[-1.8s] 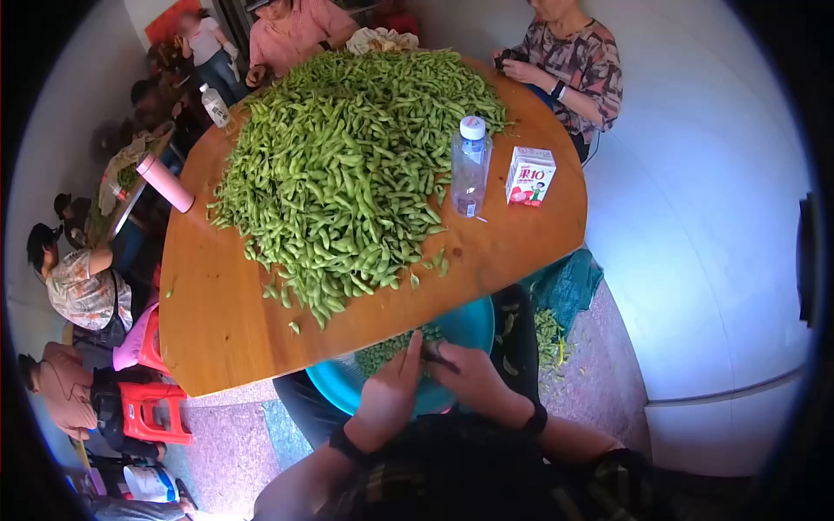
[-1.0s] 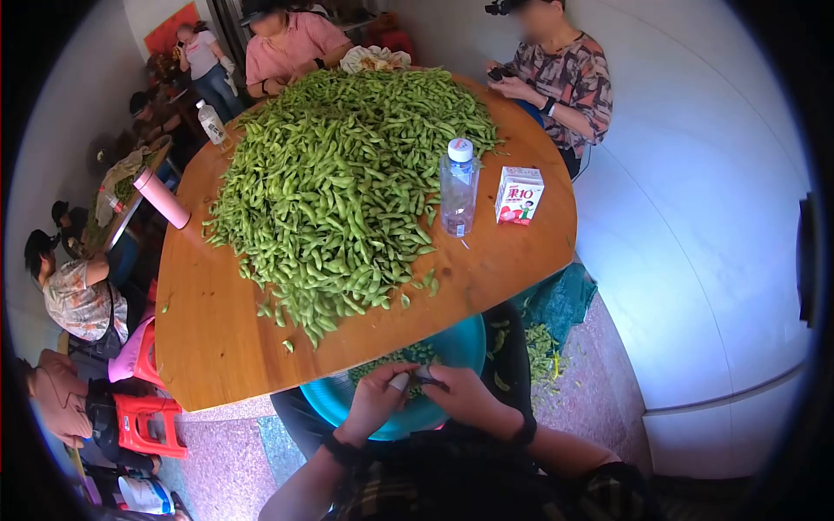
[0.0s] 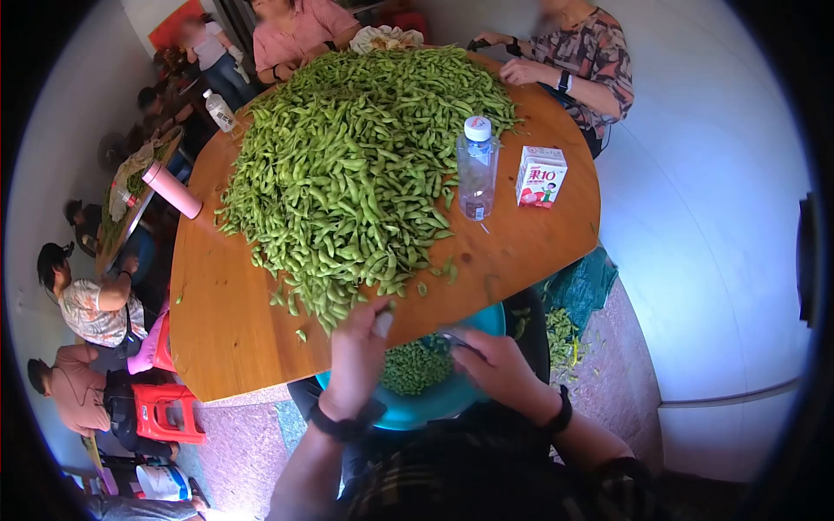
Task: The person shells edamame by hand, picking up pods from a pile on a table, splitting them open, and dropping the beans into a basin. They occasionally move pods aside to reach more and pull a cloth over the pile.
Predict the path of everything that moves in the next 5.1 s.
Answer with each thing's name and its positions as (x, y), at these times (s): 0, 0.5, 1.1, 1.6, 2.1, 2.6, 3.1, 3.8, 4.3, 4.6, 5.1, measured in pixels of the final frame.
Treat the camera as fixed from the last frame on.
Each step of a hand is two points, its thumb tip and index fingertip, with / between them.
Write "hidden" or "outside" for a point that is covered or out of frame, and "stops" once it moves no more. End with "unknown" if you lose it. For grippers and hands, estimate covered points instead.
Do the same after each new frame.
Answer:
small dark shelling knife: (464, 346) (447, 354) (448, 356) (447, 366) (451, 354) (448, 352) (440, 368) stops
green edamame pod: (390, 306) (429, 345) (433, 357) (431, 359) (432, 350) (430, 348) (418, 357) (425, 356) (431, 357) (431, 364) (424, 364)
left hand: (386, 318)/(384, 300) (422, 362)/(423, 330) (429, 367)/(435, 343) (425, 371)/(427, 343) (422, 357)/(428, 343) (413, 355)/(417, 348) (407, 344)/(415, 342) (423, 370)/(423, 345) (421, 369)/(423, 347) (422, 365)/(432, 351) (420, 367)/(431, 362)
right hand: (460, 351)/(452, 338) (440, 361)/(448, 375) (445, 363)/(447, 370) (438, 376)/(439, 381) (440, 363)/(443, 366) (444, 359)/(446, 356) (435, 375)/(441, 372) (434, 370)/(438, 375) (438, 370)/(439, 371) (436, 371)/(438, 375) (433, 368)/(437, 367)

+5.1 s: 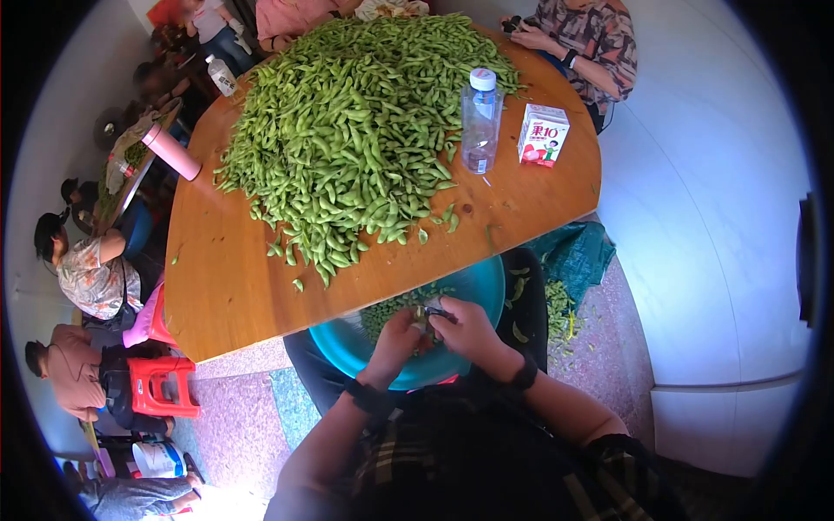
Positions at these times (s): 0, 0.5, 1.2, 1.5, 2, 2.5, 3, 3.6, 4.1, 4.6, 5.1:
small dark shelling knife: (440, 314) (560, 299) (446, 292) (452, 313) (444, 317) (445, 314) (458, 314) (516, 309) (441, 291) (451, 316) (445, 325)
green edamame pod: (424, 317) (557, 283) hidden hidden hidden hidden hidden hidden hidden hidden hidden
green edamame pod: hidden hidden (425, 284) (433, 301) (430, 314) (432, 312) (442, 309) hidden hidden hidden hidden
green edamame pod: hidden hidden hidden hidden hidden hidden hidden (391, 222) (422, 282) (430, 305) (426, 317)
left hand: (419, 320)/(430, 316) (400, 276)/(399, 267) (417, 302)/(418, 279) (427, 317)/(429, 290) (420, 326)/(424, 311) (422, 314)/(425, 308) (413, 331)/(420, 320) (394, 235)/(390, 227) (410, 286)/(414, 277) (421, 309)/(424, 299) (421, 327)/(417, 312)
right hand: (432, 320)/(436, 320) (554, 303)/(554, 300) (440, 300)/(446, 313) (442, 324)/(437, 323) (440, 325)/(440, 333) (436, 323)/(439, 326) (451, 319)/(449, 306) (515, 309)/(513, 299) (433, 297)/(437, 309) (441, 321)/(442, 326) (433, 328)/(432, 321)

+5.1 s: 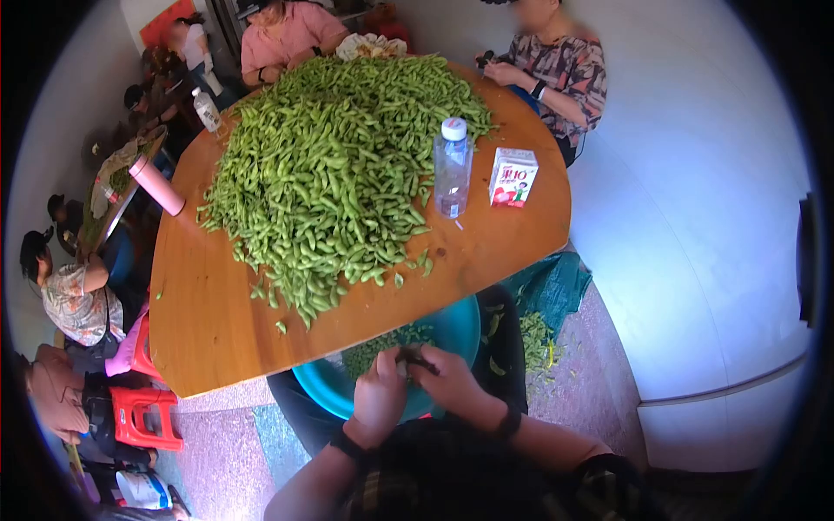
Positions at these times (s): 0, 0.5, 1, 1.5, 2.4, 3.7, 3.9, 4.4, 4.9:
small dark shelling knife: (422, 363) (419, 361) (529, 342) (430, 344) (416, 346) (418, 353) (426, 339) (421, 354) (417, 355)
green edamame pod: (404, 357) (405, 354) (524, 324) hidden hidden hidden hidden hidden hidden
green edamame pod: hidden hidden hidden (311, 298) (396, 335) (403, 352) (409, 341) (408, 351) (401, 346)
left hand: (400, 366)/(396, 352) (395, 358)/(395, 350) (334, 327)/(339, 303) (316, 312)/(310, 302) (390, 347)/(388, 337) (396, 361)/(404, 346) (381, 349)/(395, 341) (402, 356)/(410, 348) (401, 368)/(405, 335)
right hand: (411, 367)/(410, 360) (411, 365)/(407, 357) (524, 345)/(526, 345) (430, 352)/(424, 338) (417, 358)/(421, 356) (415, 361)/(414, 365) (421, 346)/(418, 353) (414, 361)/(414, 360) (409, 364)/(421, 355)

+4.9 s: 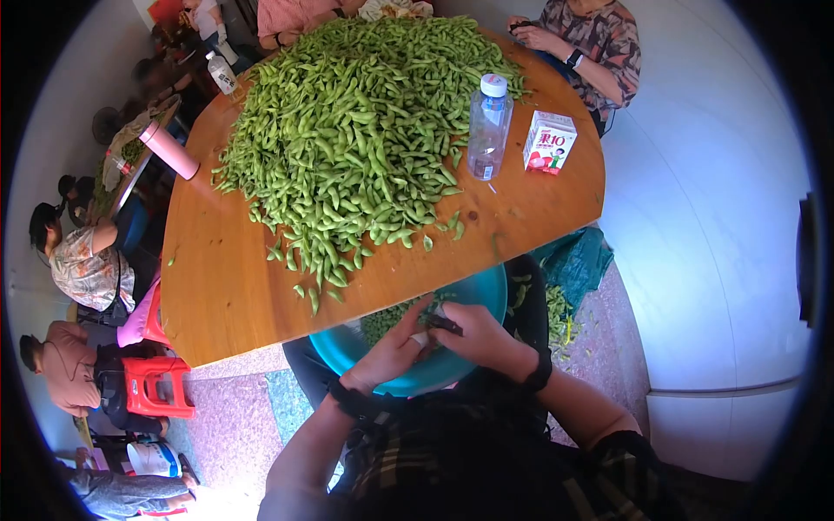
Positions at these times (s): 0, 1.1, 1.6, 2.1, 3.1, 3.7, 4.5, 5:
teal plastic basin: (409, 328) (409, 328) (409, 328) (409, 328) (409, 328) (409, 328) (409, 328) (417, 346)
small dark shelling knife: (444, 324) (558, 312) (413, 302) (417, 287) (449, 317) (445, 323) (556, 298) (581, 332)
green edamame pod: (427, 314) (554, 298) hidden hidden hidden hidden hidden hidden
green edamame pod: hidden hidden (333, 264) (394, 279) (434, 315) (426, 317) (541, 286) hidden
left hand: (426, 338)/(432, 302) (330, 285)/(335, 274) (338, 283)/(337, 270) (390, 296)/(395, 268) (419, 324)/(431, 309) (419, 324)/(429, 305) (402, 375)/(402, 372) (412, 383)/(408, 381)
right hand: (435, 333)/(448, 324) (555, 315)/(555, 305) (416, 314)/(413, 311) (409, 298)/(413, 310) (445, 324)/(443, 331) (441, 326)/(438, 317) (548, 300)/(548, 288) (579, 341)/(580, 337)

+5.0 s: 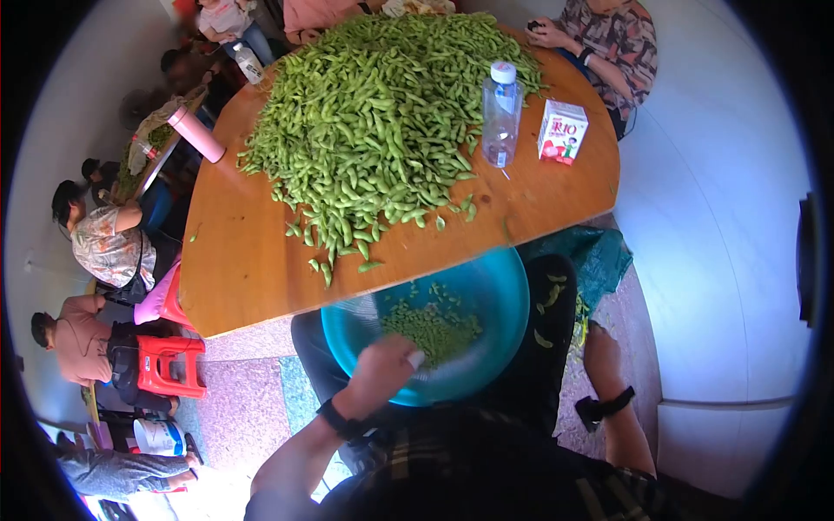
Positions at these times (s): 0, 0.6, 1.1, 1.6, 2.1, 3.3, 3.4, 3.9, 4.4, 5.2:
small dark shelling knife: (593, 327) (519, 309) (446, 323) (467, 317) (472, 314) (458, 299) (454, 301) (463, 319) stops
green edamame pod: (370, 266) (433, 281) (428, 311) (450, 311) (452, 308) (435, 294) (432, 295) (448, 315) stops
left hand: (417, 363)/(414, 360) (427, 285)/(430, 279) (423, 304)/(427, 296) (445, 306)/(449, 295) (436, 320)/(448, 289) (423, 296)/(432, 283) (421, 297)/(430, 284) (435, 311)/(446, 302) (432, 309)/(444, 303) (436, 315)/(440, 298)
right hand: (590, 336)/(591, 332) (509, 311)/(505, 315) (439, 328)/(445, 340) (459, 324)/(458, 317) (459, 324)/(455, 317) (453, 307)/(450, 313) (448, 309)/(446, 320) (451, 326)/(447, 329) (451, 328)/(450, 332) (450, 319)/(451, 313)

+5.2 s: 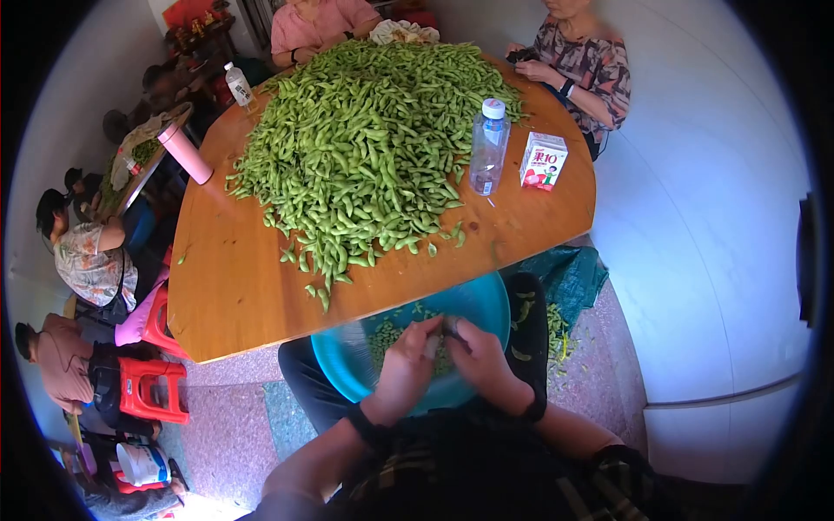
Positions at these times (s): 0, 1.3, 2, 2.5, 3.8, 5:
small dark shelling knife: (455, 336) (453, 337) (448, 352) (451, 354) (523, 332) (451, 335)
green edamame pod: hidden hidden hidden hidden (336, 254) (440, 325)
left hand: (434, 336)/(437, 319) (429, 343)/(427, 340) (425, 328)/(430, 323) (430, 339)/(426, 344) (352, 263)/(341, 260) (432, 342)/(437, 314)
right hand: (448, 338)/(448, 333) (436, 348)/(449, 348) (443, 354)/(450, 348) (446, 362)/(456, 356) (518, 336)/(512, 326) (450, 344)/(446, 350)

